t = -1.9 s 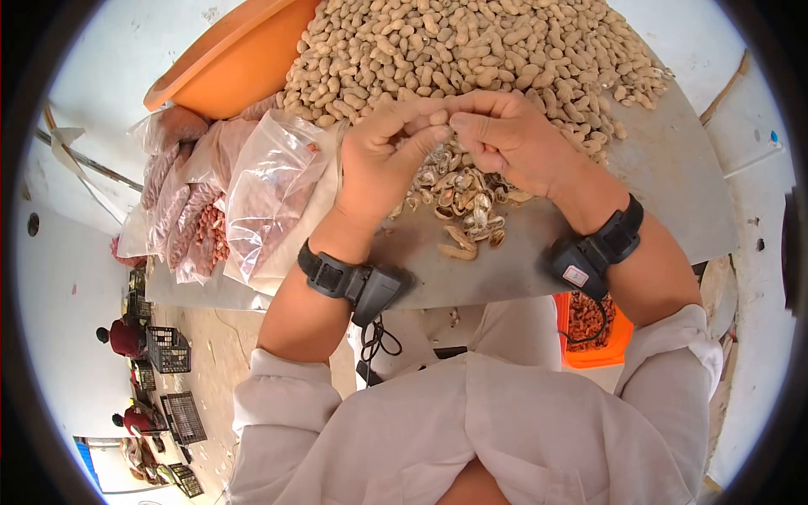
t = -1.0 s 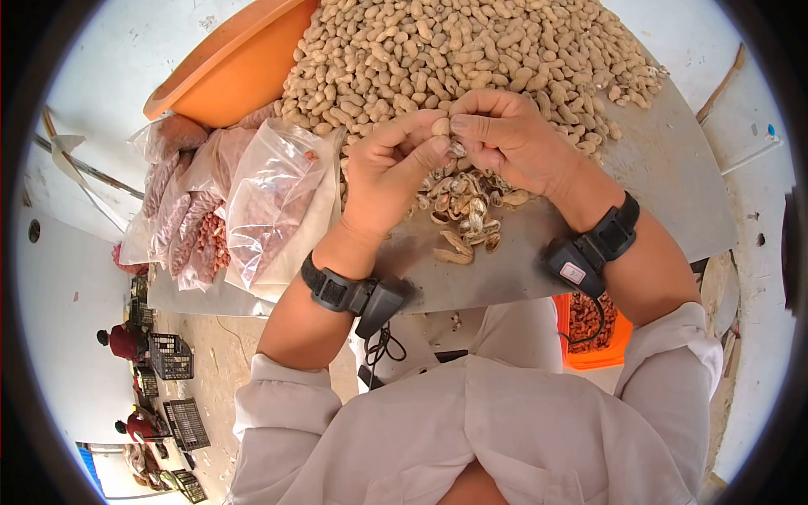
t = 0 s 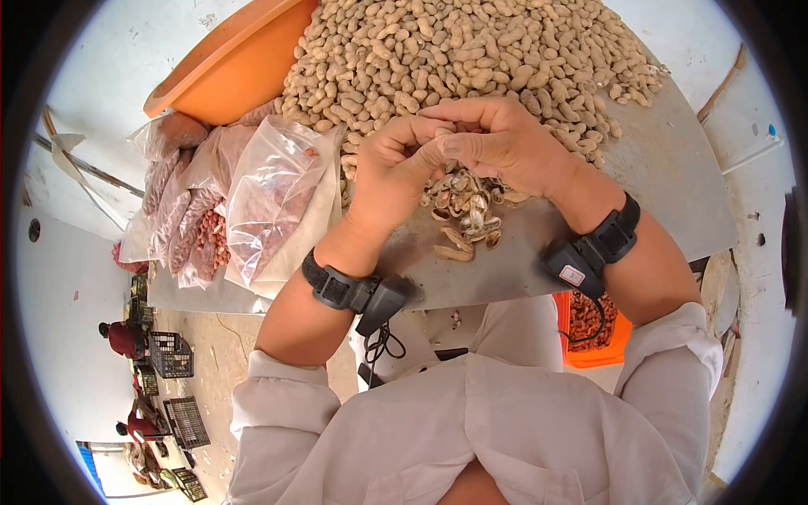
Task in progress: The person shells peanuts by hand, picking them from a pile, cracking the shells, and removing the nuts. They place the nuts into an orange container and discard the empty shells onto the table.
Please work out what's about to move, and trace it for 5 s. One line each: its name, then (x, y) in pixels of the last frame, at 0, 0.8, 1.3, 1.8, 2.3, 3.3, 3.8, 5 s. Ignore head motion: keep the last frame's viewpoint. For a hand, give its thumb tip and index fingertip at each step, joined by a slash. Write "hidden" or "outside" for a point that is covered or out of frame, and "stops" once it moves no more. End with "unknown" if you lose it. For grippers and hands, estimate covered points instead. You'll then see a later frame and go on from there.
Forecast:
tan peanut pod: (444, 134) (436, 130) (439, 118) (439, 119) (438, 130) (434, 121) (453, 121) (443, 126)
left hand: (446, 140)/(449, 136) (440, 137)/(444, 129) (437, 128)/(441, 101) (430, 130)/(440, 108) (443, 137)/(449, 126) (420, 113)/(442, 119) (446, 127)/(448, 104) (430, 116)/(451, 117)
right hand: (442, 145)/(421, 125) (441, 134)/(424, 134) (454, 114)/(438, 115) (453, 113)/(445, 113) (450, 111)/(440, 109) (448, 127)/(438, 117) (462, 95)/(450, 123) (448, 121)/(438, 118)

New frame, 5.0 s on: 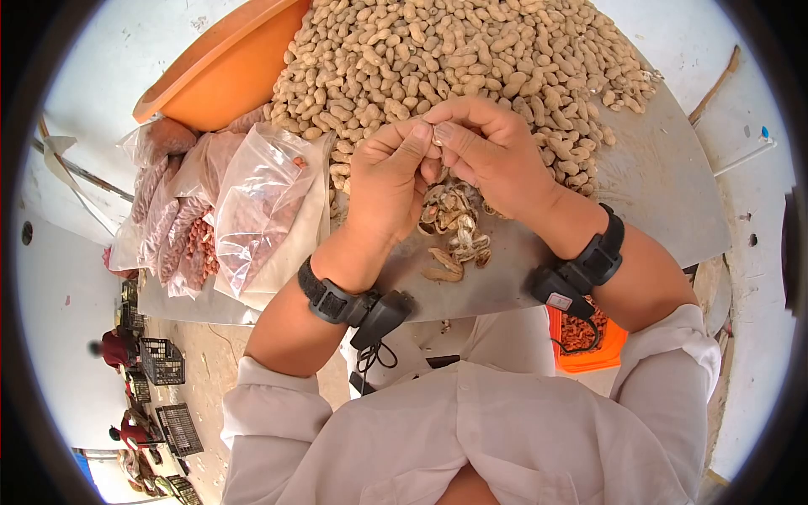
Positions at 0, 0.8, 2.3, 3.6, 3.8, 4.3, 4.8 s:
handful of red peanut kernels: hidden (466, 158) hidden (480, 124) stops
left hand: (421, 127)/(443, 127) (435, 137)/(435, 115) (388, 205)/(393, 186) (444, 152)/(441, 137) (446, 156)/(442, 147) (444, 147)/(445, 142) (440, 146)/(438, 134)
right hand: (440, 132)/(430, 128) (451, 120)/(443, 137) (456, 118)/(445, 107) (446, 135)/(441, 130) (445, 138)/(444, 133) (449, 128)/(442, 133) (442, 130)/(434, 125)

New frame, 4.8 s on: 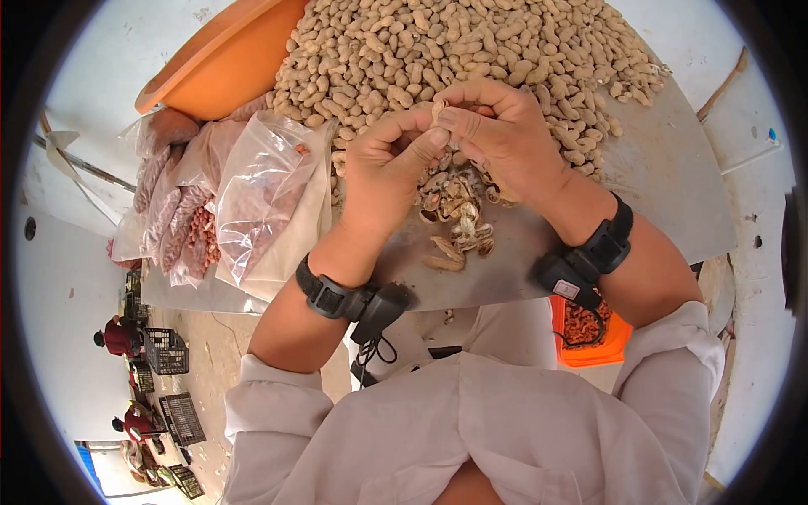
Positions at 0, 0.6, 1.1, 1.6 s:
tan peanut pod: (439, 112) (434, 119) (430, 126) (442, 130)
left hand: (443, 132)/(441, 120) (425, 131)/(441, 128) stops

